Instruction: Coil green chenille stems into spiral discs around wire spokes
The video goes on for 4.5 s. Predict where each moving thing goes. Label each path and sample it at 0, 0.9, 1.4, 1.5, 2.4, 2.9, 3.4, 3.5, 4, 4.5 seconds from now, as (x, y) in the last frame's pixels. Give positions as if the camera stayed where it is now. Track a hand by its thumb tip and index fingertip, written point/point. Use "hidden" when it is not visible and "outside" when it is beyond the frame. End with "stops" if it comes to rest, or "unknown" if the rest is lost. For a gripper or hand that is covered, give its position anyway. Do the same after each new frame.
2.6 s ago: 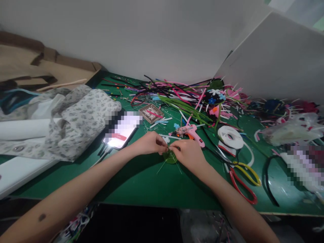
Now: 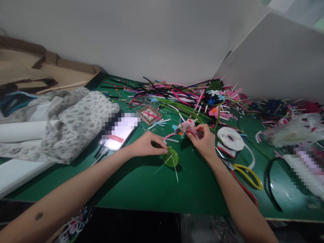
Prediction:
green chenille spiral disc with wire spokes: (171, 158) (171, 150) (171, 149) (171, 149) (171, 149) (170, 151) (170, 148) stops
left hand: (167, 152)/(168, 152) (166, 145)/(166, 145) (166, 144)/(165, 145) (166, 144)/(165, 145) (166, 144)/(165, 144) (166, 146)/(165, 146) (166, 144)/(165, 144) stops

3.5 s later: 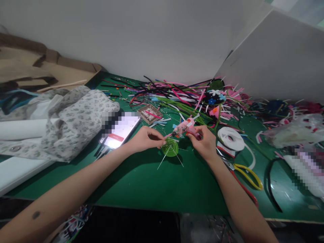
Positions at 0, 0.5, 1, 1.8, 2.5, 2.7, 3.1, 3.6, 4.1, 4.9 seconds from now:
green chenille spiral disc with wire spokes: (171, 148) (171, 148) (170, 147) (170, 141) (170, 150) (169, 149) (169, 149) (169, 151) (169, 151) (170, 154)
pink hot glue gun: (186, 127) (186, 127) (188, 125) (191, 127) (196, 128) stops
left hand: (166, 144)/(165, 143) (166, 143)/(165, 143) (166, 142)/(165, 142) (164, 137)/(164, 137) (167, 145)/(168, 146) (167, 143)/(167, 144) (167, 143)/(165, 141) (166, 144)/(166, 144) (165, 147)/(165, 147) (165, 148)/(165, 149)
right hand: (189, 134)/(194, 133) (189, 134)/(195, 134) (190, 133)/(197, 133) (190, 132)/(198, 131) (174, 145)/(173, 144) (174, 144)/(173, 143) (174, 144)/(173, 143) (173, 144)/(172, 145) (174, 146)/(172, 145) (171, 112)/(172, 111)

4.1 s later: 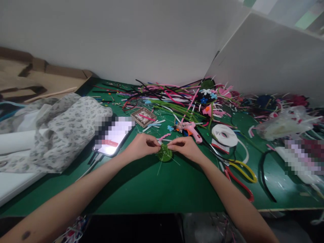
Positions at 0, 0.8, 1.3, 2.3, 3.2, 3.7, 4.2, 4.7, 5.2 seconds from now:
long green chenille stem: hidden hidden hidden (169, 146) (170, 143) (173, 142) (204, 140) (204, 143) (201, 148)
right hand: (169, 147)/(167, 147) (165, 114)/(165, 113) (179, 121)/(177, 118) (171, 141)/(174, 143) (174, 139)/(176, 141) (175, 137)/(175, 143) (175, 150)/(172, 147) (175, 148)/(172, 147) (173, 146)/(171, 148)

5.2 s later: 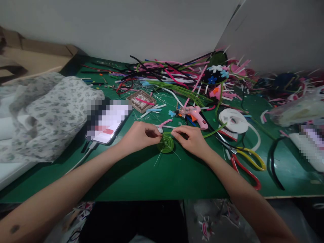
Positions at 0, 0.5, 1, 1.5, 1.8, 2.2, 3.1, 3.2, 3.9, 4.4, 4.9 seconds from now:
long green chenille stem: (207, 136) (209, 136) (209, 136) (209, 136) (209, 136) (209, 137) (215, 136) (215, 135) (209, 136) (214, 137) (211, 137)
right hand: (174, 133)/(172, 135) (176, 135)/(174, 137) (175, 135)/(174, 137) (176, 134)/(175, 137) (175, 135)/(174, 138) (176, 135)/(175, 138) (180, 135)/(182, 138) (181, 133)/(182, 137) (175, 135)/(175, 138) (175, 140)/(175, 143) (176, 139)/(173, 143)

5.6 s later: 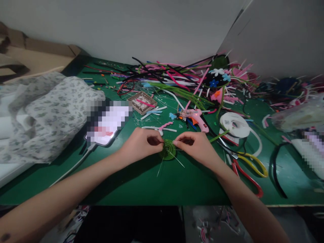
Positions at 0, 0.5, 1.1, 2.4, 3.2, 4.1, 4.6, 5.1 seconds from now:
long green chenille stem: (212, 140) (212, 141) (212, 141) (196, 149) (210, 141) stops
right hand: (175, 142)/(174, 145) (175, 143)/(174, 145) (175, 142)/(174, 144) (189, 131)/(187, 114) (174, 151)/(173, 141) (174, 147)/(172, 145) stops

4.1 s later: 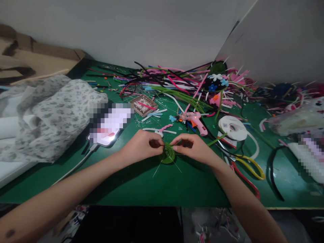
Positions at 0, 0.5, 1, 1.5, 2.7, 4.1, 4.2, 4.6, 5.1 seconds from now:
right hand: (174, 148)/(171, 146) (174, 148)/(170, 146) (175, 147)/(170, 146) (176, 148)/(170, 145) (175, 148)/(175, 149) (174, 145)/(176, 143) stops

